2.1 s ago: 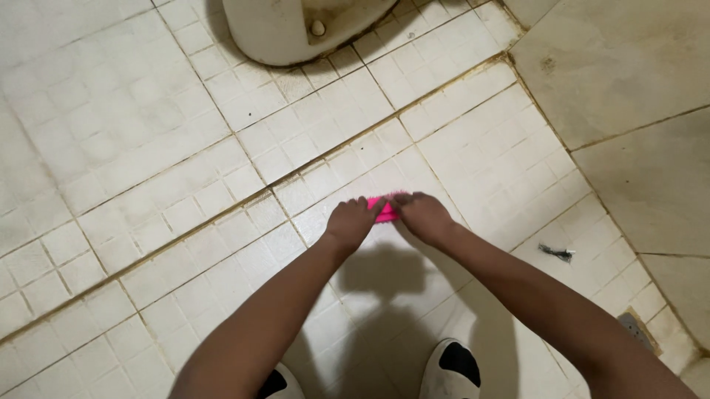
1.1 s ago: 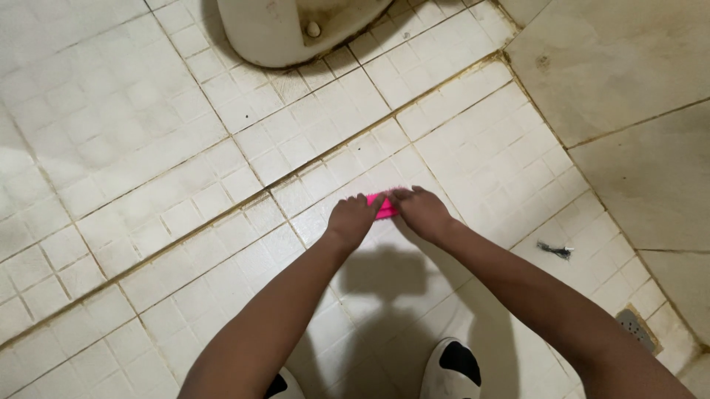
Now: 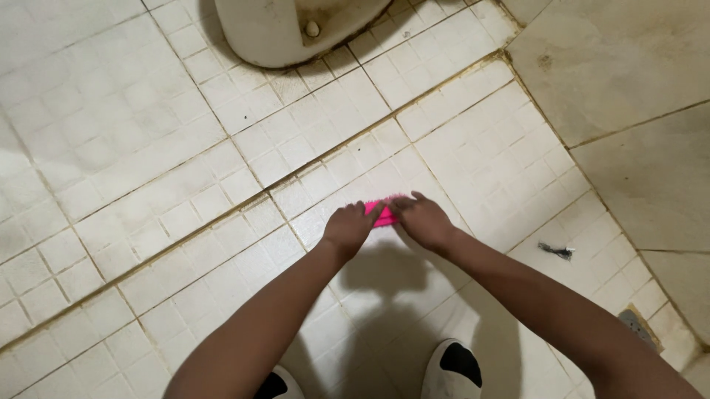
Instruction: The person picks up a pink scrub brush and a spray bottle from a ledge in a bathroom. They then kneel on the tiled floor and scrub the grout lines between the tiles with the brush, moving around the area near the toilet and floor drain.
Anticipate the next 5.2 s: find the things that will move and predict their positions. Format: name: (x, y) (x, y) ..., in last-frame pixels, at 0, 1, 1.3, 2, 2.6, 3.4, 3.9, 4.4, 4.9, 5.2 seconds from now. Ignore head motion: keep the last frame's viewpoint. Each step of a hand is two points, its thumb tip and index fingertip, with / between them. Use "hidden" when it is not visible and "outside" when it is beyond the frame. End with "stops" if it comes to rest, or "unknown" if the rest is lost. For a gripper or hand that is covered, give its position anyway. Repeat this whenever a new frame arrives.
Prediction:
pink scrub brush: (383, 213) (285, 229) (285, 256) (331, 203) (372, 188) (375, 177) (277, 119) (265, 148) (294, 135) (346, 126)
left hand: (359, 229)/(380, 202) (266, 255)/(275, 218) (264, 279)/(277, 247) (314, 219)/(322, 190) (353, 203)/(363, 179) (361, 190)/(359, 174) (244, 153)/(249, 115) (249, 166)/(250, 139) (281, 144)/(278, 126) (330, 135)/(334, 119)
right hand: (401, 220)/(390, 203) (302, 225)/(288, 215) (305, 252)/(294, 246) (343, 202)/(335, 192) (385, 190)/(379, 178) (387, 164)/(386, 166) (296, 118)/(288, 99) (287, 142)/(270, 129) (309, 145)/(298, 119) (352, 135)/(351, 108)

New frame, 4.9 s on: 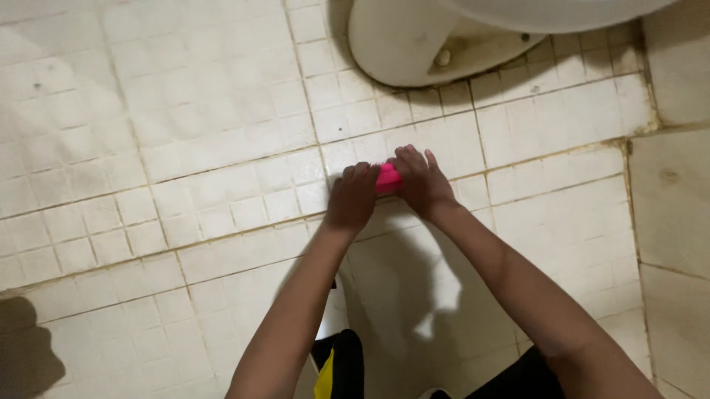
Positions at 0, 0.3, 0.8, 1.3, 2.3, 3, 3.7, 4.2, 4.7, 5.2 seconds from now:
pink scrub brush: (386, 178) (441, 185) (525, 247) (555, 307) outside outside outside outside outside outside
left hand: (372, 187)/(376, 169) (422, 190)/(431, 175) (514, 238)/(524, 230) (538, 295)/(556, 287) outside outside outside outside outside outside
right hand: (395, 189)/(395, 159) (442, 194)/(453, 169) (524, 258)/(536, 244) (549, 322)/(570, 310) outside outside outside outside outside outside

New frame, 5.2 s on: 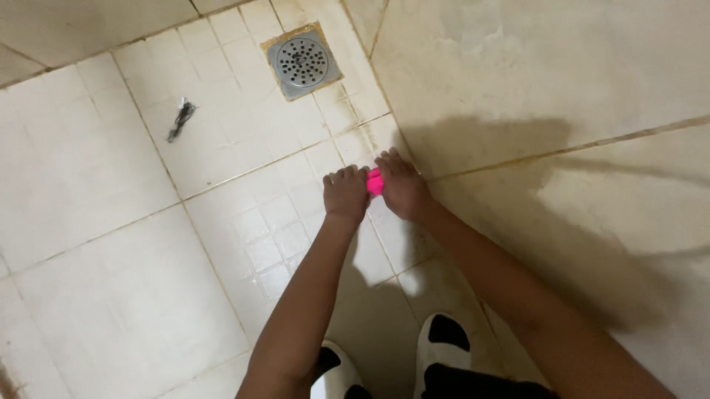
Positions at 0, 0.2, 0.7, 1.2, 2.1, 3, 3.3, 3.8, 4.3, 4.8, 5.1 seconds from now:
pink scrub brush: (375, 182) (376, 184) (368, 201) (362, 185) (363, 190) (366, 175) (367, 182) (366, 178) (364, 183) stops
left hand: (368, 197)/(364, 171) (370, 200)/(360, 173) (363, 213)/(356, 181) (356, 201)/(352, 164) (358, 208)/(356, 167) (358, 186)/(352, 150) (358, 194)/(354, 156) (358, 192)/(353, 155) (354, 197)/(351, 160) (352, 200)/(347, 161) (353, 204)/(347, 164)
right hand: (390, 182)/(382, 159) (387, 194)/(380, 161) (373, 215)/(370, 176) (365, 200)/(363, 161) (367, 204)/(366, 164) (368, 190)/(369, 150) (367, 194)/(369, 154) (367, 193)/(368, 150) (364, 199)/(366, 156) (361, 199)/(363, 156) (362, 205)/(364, 163)

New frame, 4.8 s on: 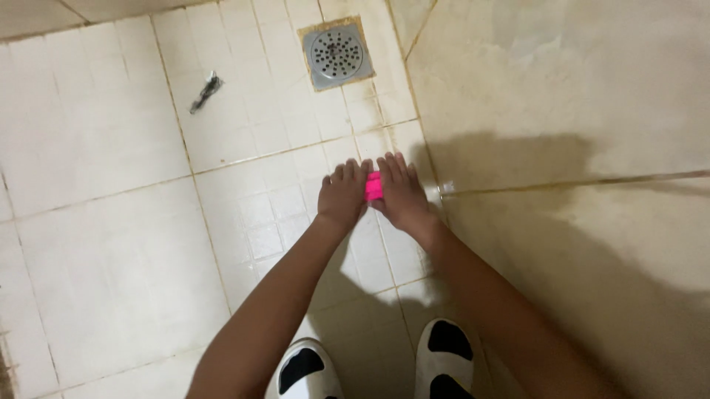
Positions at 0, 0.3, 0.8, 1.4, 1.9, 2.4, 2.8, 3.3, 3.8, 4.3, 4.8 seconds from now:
pink scrub brush: (374, 186) (373, 189) (372, 192) (372, 187) (386, 194) (385, 192) (382, 191) (377, 191) (375, 190) (369, 184) (368, 180)
left hand: (363, 201)/(364, 160) (363, 206)/(363, 164) (363, 208)/(363, 169) (361, 204)/(365, 165) (373, 200)/(377, 170) (374, 209)/(378, 168) (373, 206)/(375, 167) (368, 208)/(368, 168) (365, 203)/(366, 167) (364, 201)/(365, 164) (360, 197)/(362, 163)
right hand: (372, 202)/(381, 158) (373, 208)/(381, 165) (371, 210)/(380, 168) (371, 204)/(381, 162) (383, 209)/(394, 168) (382, 208)/(394, 167) (381, 207)/(391, 166) (376, 208)/(386, 165) (372, 207)/(384, 164) (368, 198)/(378, 152) (367, 193)/(377, 150)

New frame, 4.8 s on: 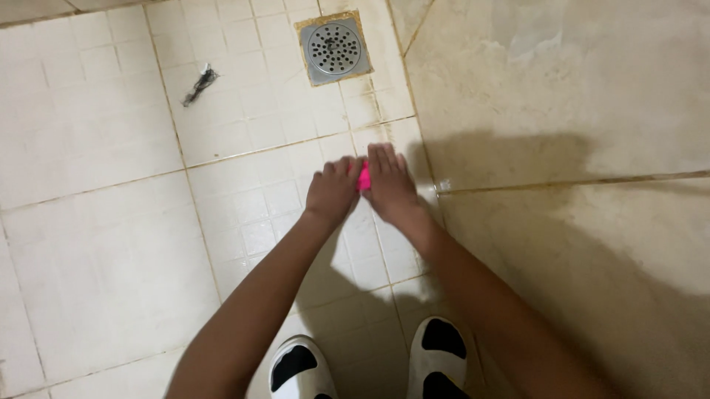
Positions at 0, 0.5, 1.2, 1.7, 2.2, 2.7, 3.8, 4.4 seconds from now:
pink scrub brush: (364, 176) (365, 178) (371, 194) (368, 189) (367, 188) (367, 195) (365, 193) (363, 179)
left hand: (355, 193)/(358, 158) (357, 192)/(359, 160) (362, 208)/(364, 178) (361, 204)/(363, 172) (360, 205)/(361, 171) (360, 211)/(363, 177) (357, 206)/(361, 175) (356, 195)/(357, 159)
right hand: (362, 189)/(373, 145) (364, 192)/(374, 148) (368, 208)/(378, 165) (368, 203)/(377, 160) (367, 203)/(377, 160) (367, 209)/(377, 167) (365, 205)/(373, 164) (363, 193)/(371, 154)

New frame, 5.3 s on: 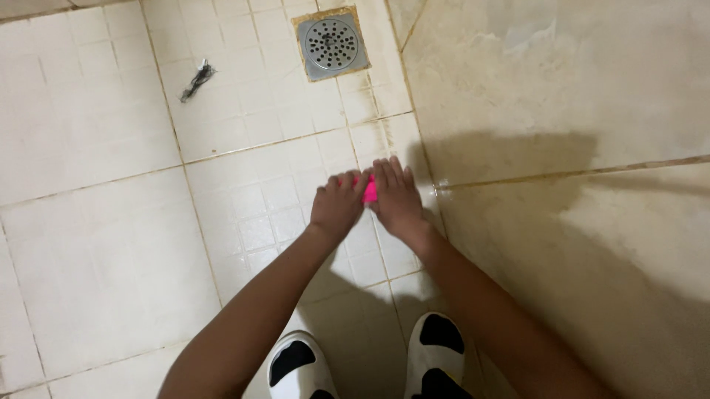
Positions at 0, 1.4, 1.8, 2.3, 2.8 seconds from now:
pink scrub brush: (369, 190) (365, 187) (365, 172) stops
left hand: (360, 201)/(363, 171) (356, 201)/(360, 166) (356, 186)/(357, 152) stops
right hand: (367, 203)/(376, 163) (362, 200)/(371, 159) (363, 187)/(373, 148) (364, 184)/(372, 146) (363, 189)/(372, 152)

